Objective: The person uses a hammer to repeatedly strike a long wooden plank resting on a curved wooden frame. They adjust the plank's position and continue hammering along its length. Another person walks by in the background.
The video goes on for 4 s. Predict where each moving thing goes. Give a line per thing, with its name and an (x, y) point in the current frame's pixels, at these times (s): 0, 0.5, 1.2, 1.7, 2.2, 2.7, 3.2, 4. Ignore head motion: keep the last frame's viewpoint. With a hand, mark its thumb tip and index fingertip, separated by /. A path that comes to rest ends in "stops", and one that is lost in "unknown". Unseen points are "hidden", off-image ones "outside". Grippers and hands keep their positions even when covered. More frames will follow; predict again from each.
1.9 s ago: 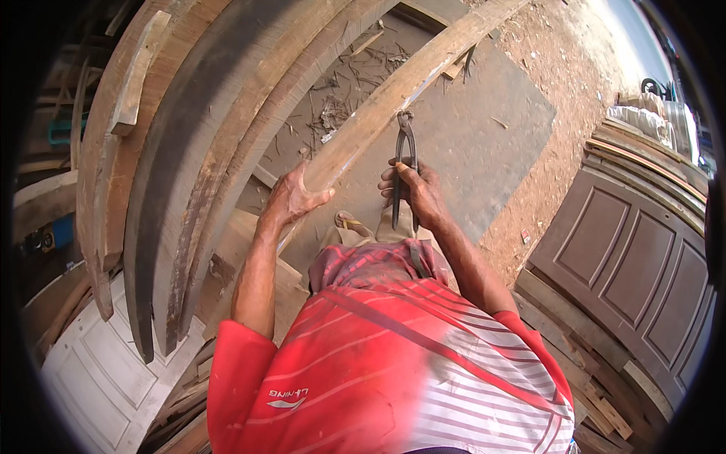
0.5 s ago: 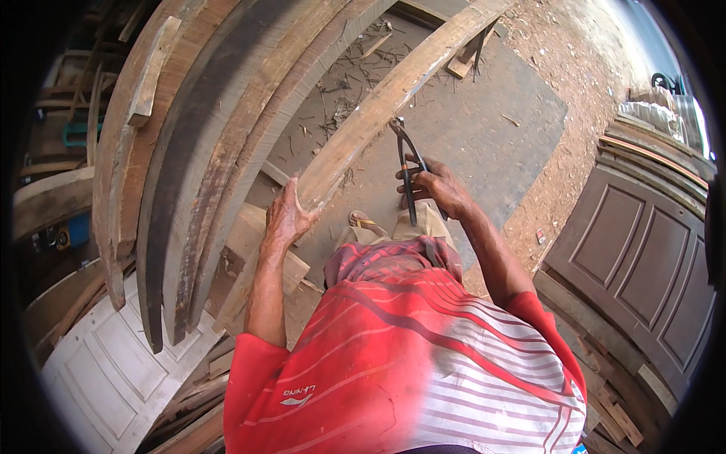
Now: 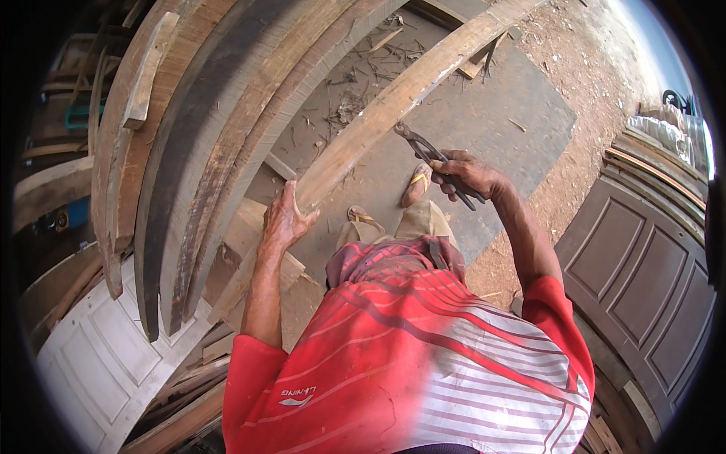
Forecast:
black metal pincers: (429, 154) (427, 155) (423, 156) (387, 168) (394, 198) (402, 171) (412, 163) (439, 146)
right hand: (434, 162)/(425, 165) (432, 166)/(422, 167) (430, 163)/(427, 172) (373, 172)/(366, 183) (399, 220)/(389, 208) (415, 195)/(404, 174) (421, 182)/(422, 181) (452, 159)/(446, 153)

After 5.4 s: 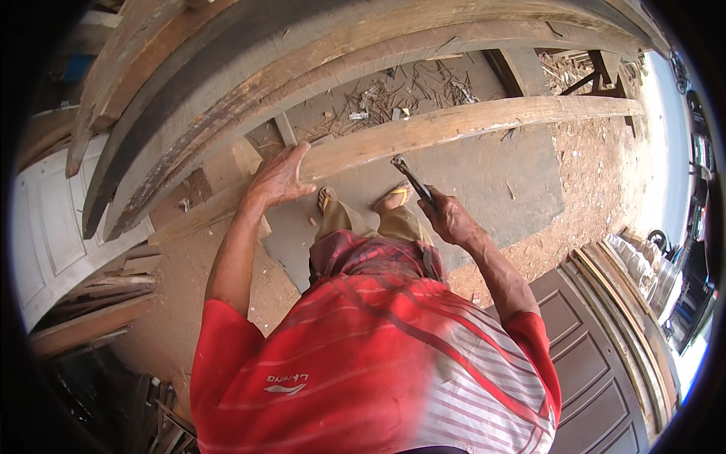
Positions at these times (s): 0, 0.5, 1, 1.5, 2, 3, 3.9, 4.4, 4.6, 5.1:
black metal pincers: (415, 184) (439, 169) (401, 214) (405, 192) (363, 196) (397, 234) (360, 199) (368, 202) (362, 201) (345, 202)
long pale wooden plank with blue marks: (420, 129) (472, 111) (477, 114) (424, 127) (435, 99) (457, 89) (405, 117) (402, 125) (400, 126) (394, 123)
left hand: (311, 191)/(303, 146) (307, 186)/(301, 147) (309, 186)/(308, 131) (277, 197)/(269, 154) (254, 195)/(254, 155) (253, 195)/(255, 153) (262, 193)/(261, 151) (267, 195)/(264, 154) (266, 195)/(265, 153) (268, 192)/(271, 146)
right hand: (422, 203)/(423, 193) (446, 191)/(447, 189) (387, 230)/(388, 224) (395, 217)/(397, 201) (357, 217)/(358, 207) (394, 256)/(395, 248) (363, 224)/(359, 205) (370, 216)/(359, 211) (358, 213)/(350, 221) (325, 210)/(327, 212)

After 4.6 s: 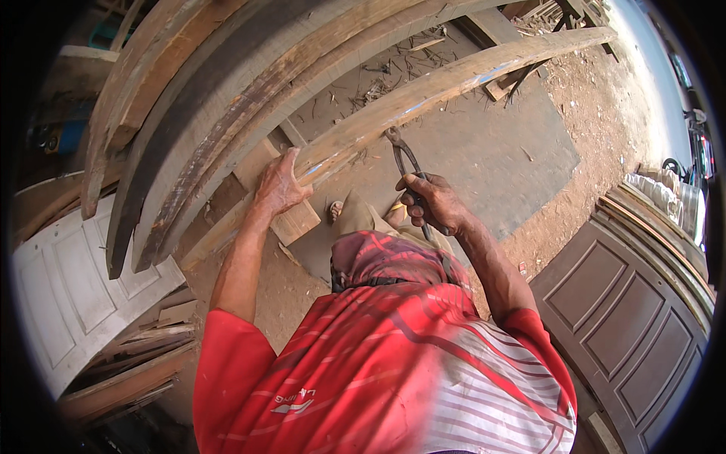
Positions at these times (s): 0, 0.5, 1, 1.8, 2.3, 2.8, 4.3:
black metal pincers: (408, 166) (388, 178) (374, 182) (360, 185) (362, 184) (377, 197) (360, 216)
long pale wooden plank with blue marks: (422, 95) (418, 91) (415, 95) (471, 72) (480, 67) (484, 72) (397, 114)
left hand: (307, 188)/(298, 147) (309, 183)/(302, 142) (314, 182)/(305, 141) (315, 185)/(304, 144) (316, 182)/(305, 140) (313, 187)/(301, 143) (257, 233)/(243, 207)
right hand: (408, 177)/(401, 189) (370, 190)/(371, 195) (376, 206)/(373, 188) (349, 194)/(345, 206) (348, 194)/(347, 204) (369, 210)/(365, 210) (353, 234)/(352, 230)

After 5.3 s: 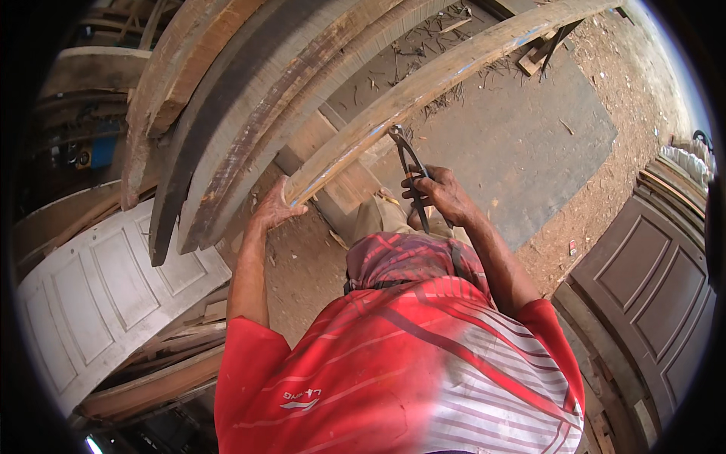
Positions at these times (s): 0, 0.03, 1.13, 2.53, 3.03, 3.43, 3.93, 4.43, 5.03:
black metal pincers: (411, 165) (411, 165) (416, 167) (425, 162) (425, 153) (428, 148) (463, 106) (437, 205) (430, 204)
long pale wooden plank with blue marks: (424, 86) (424, 87) (426, 93) (421, 96) (422, 95) (432, 89) (433, 89) (489, 56) (479, 59)
left hand: (308, 215)/(283, 177) (308, 215)/(284, 177) (312, 219)/(286, 181) (313, 210)/(296, 179) (313, 209)/(296, 184) (313, 208)/(297, 184) (312, 210)/(295, 186) (315, 208)/(297, 183) (288, 236)/(266, 201)
right hand: (417, 182)/(409, 181) (418, 182)/(410, 181) (425, 176)/(411, 174) (430, 179)/(430, 178) (434, 175)/(435, 156) (440, 173)/(440, 153) (481, 111)/(477, 107) (429, 215)/(427, 212) (421, 218)/(421, 212)

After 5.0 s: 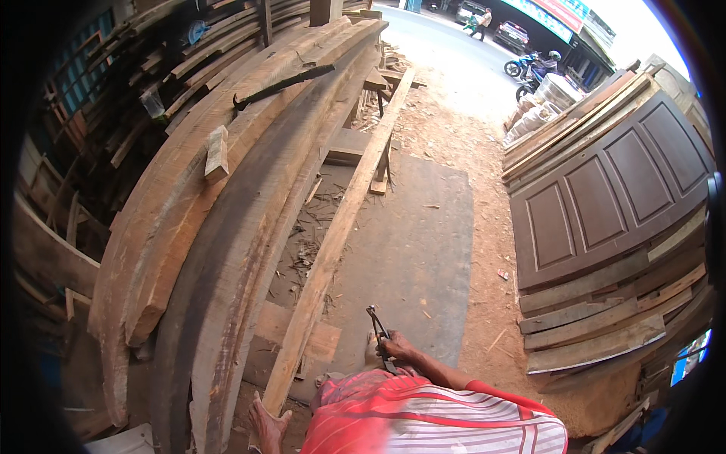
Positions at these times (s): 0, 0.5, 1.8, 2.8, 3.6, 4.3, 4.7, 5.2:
black metal pincers: (379, 328) (378, 319) (356, 319) (357, 317) (342, 329) (352, 331) (356, 322) (334, 338)
long pale wooden plank with blue marks: (348, 207) (339, 239) (336, 247) (336, 248) (336, 248) (335, 248) (334, 249) (331, 254)
left hand: (290, 414)/(254, 392) (291, 404)/(272, 392) (302, 383)/(278, 375) (302, 384)/(279, 376) (301, 385)/(276, 375) (302, 383)/(272, 370) stops
right hand: (380, 341)/(377, 339) (382, 333)/(377, 328) (371, 332)/(362, 322) (368, 317)/(356, 326) (342, 339)/(344, 348) (362, 338)/(354, 334) (361, 325)/(355, 332) (332, 350)/(336, 359)

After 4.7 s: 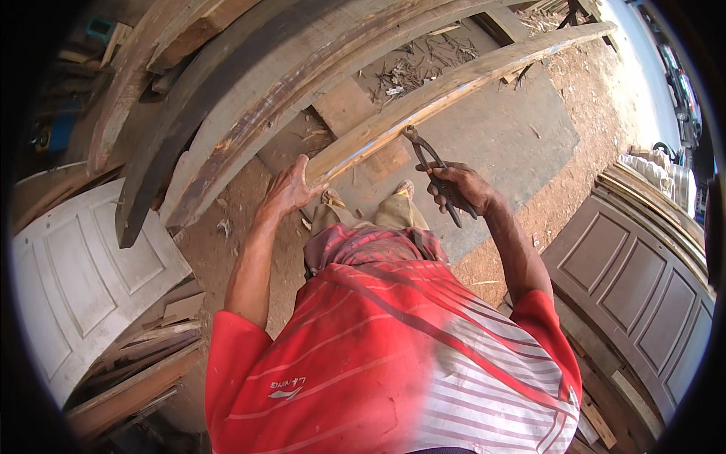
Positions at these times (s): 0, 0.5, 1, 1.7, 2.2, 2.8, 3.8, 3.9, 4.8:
black metal pincers: (431, 163) (396, 162) (424, 180) (390, 195) (400, 195) (369, 195) (386, 187) (411, 181) (386, 203)
long pale wooden plank with blue marks: (459, 82) (451, 84) (453, 81) (447, 87) (453, 90) (499, 63) (448, 82) (456, 81) (447, 92)
left hand: (325, 189)/(304, 160) (324, 188)/(300, 156) (324, 182)/(300, 153) (335, 187)/(311, 159) (333, 191)/(312, 166) (327, 190)/(308, 168) (330, 185)/(314, 161) (332, 185)/(315, 162) (336, 189)/(317, 168)
right hand: (435, 171)/(421, 172) (384, 174)/(380, 185) (417, 200)/(411, 194) (404, 217)/(390, 199) (411, 201)/(392, 199) (362, 214)/(358, 226) (387, 209)/(380, 205) (404, 206)/(399, 194) (395, 222)/(387, 212)

